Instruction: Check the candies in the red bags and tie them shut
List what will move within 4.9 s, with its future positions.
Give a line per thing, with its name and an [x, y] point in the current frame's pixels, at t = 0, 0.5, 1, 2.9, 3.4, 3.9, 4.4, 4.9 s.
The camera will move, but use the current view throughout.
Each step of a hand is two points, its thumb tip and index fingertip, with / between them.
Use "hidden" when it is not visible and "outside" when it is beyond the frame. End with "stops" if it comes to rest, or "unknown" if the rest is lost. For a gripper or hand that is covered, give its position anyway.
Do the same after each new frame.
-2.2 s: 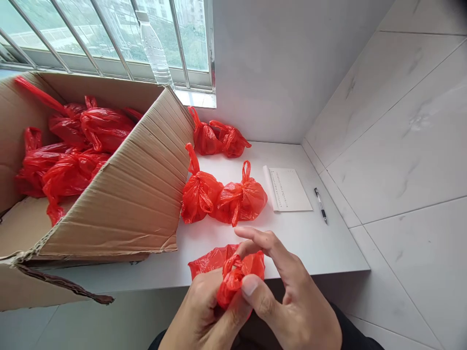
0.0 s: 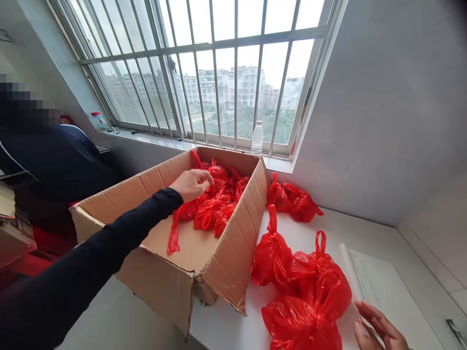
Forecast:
red plastic candy bag: [208, 213] [209, 209] [262, 239] outside outside outside outside outside

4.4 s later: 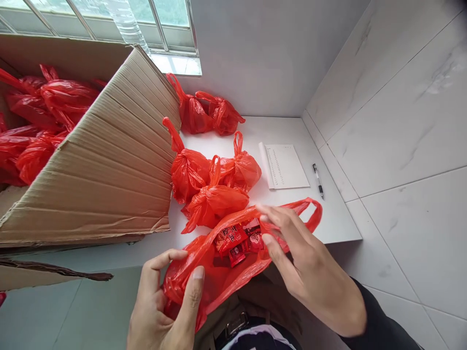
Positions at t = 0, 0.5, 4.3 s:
red plastic candy bag: [230, 255] [232, 257] [242, 250]
left hand: [206, 276]/[186, 258] [207, 248]/[214, 242] [242, 276]/[246, 268]
right hand: [272, 245]/[255, 211] [237, 240]/[230, 233] unknown

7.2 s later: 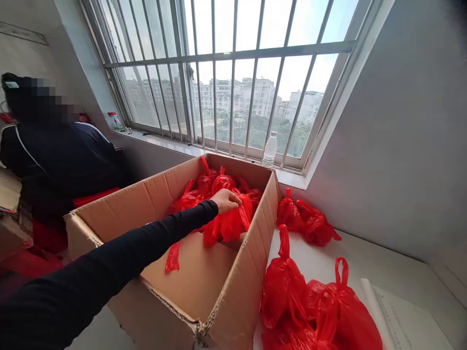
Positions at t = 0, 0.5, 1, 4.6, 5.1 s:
red plastic candy bag: [235, 219] [291, 308] outside outside outside

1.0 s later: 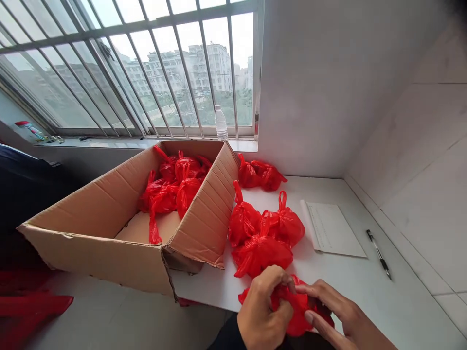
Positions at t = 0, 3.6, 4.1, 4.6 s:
red plastic candy bag: [292, 306] [314, 297] [302, 301] [289, 304]
left hand: [274, 309]/[287, 295] [330, 304]/[313, 276] unknown

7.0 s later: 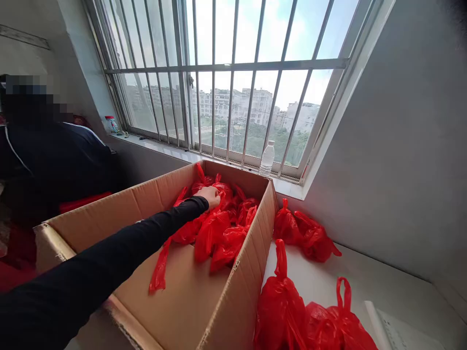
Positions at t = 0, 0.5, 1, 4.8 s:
red plastic candy bag: [187, 230] [204, 256] hidden outside

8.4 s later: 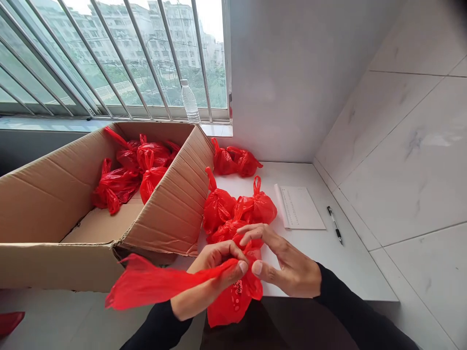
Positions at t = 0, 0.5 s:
left hand: [249, 266]/[245, 270] [229, 273]/[241, 246]
right hand: [251, 266]/[243, 252] [242, 267]/[238, 269]

